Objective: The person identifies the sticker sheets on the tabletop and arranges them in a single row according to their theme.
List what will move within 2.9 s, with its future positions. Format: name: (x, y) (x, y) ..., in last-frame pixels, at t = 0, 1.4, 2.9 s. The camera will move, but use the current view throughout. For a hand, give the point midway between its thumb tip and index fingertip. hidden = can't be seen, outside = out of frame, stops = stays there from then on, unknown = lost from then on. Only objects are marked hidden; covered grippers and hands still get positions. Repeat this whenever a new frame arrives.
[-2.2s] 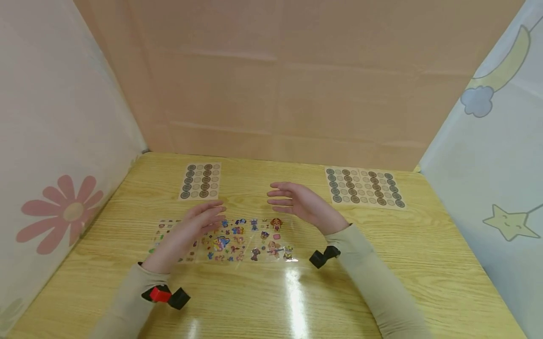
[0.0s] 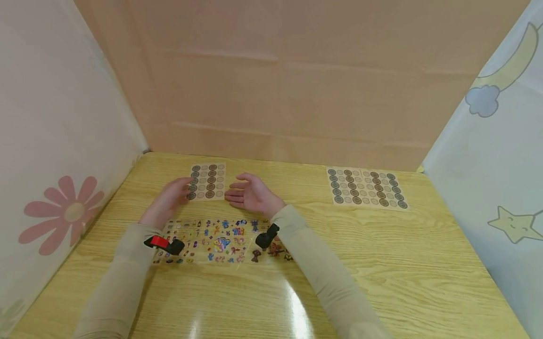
kraft sheet of round stickers: (206, 182) (208, 184) (219, 183)
left hand: (190, 180) (188, 183) (200, 191)

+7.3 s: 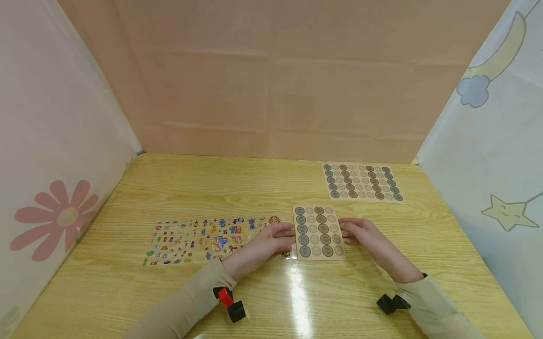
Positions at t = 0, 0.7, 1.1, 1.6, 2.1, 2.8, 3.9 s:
left hand: (298, 236) (299, 235) (299, 235) (299, 235) (303, 229) (316, 198) (318, 173)
right hand: (346, 225) (345, 226) (345, 226) (347, 223) (358, 212) (383, 188) (361, 167)

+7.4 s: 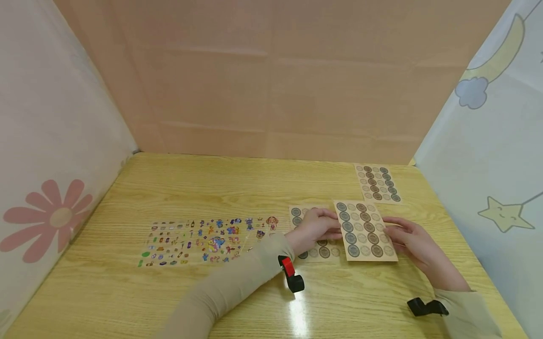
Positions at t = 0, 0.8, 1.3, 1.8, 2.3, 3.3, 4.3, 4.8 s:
left hand: (347, 223) (350, 227) (347, 227) (340, 220) (340, 220) (340, 220) (353, 193) (348, 181)
right hand: (389, 225) (397, 225) (394, 224) (395, 225) (391, 225) (393, 227) (419, 200) (414, 180)

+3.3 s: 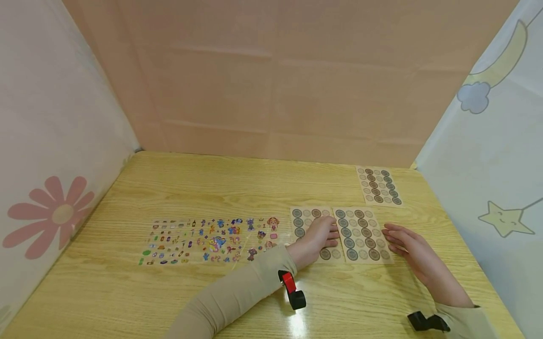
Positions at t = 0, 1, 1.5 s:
left hand: (341, 222) (354, 195) (350, 183)
right hand: (394, 229) (420, 203) (415, 183)

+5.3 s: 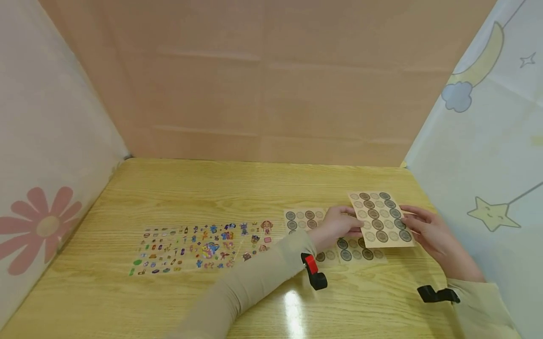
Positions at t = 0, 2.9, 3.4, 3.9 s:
kraft sheet of round stickers: (381, 219) (398, 233) stops
left hand: (369, 221) (387, 241) stops
right hand: (408, 213) (434, 229) stops

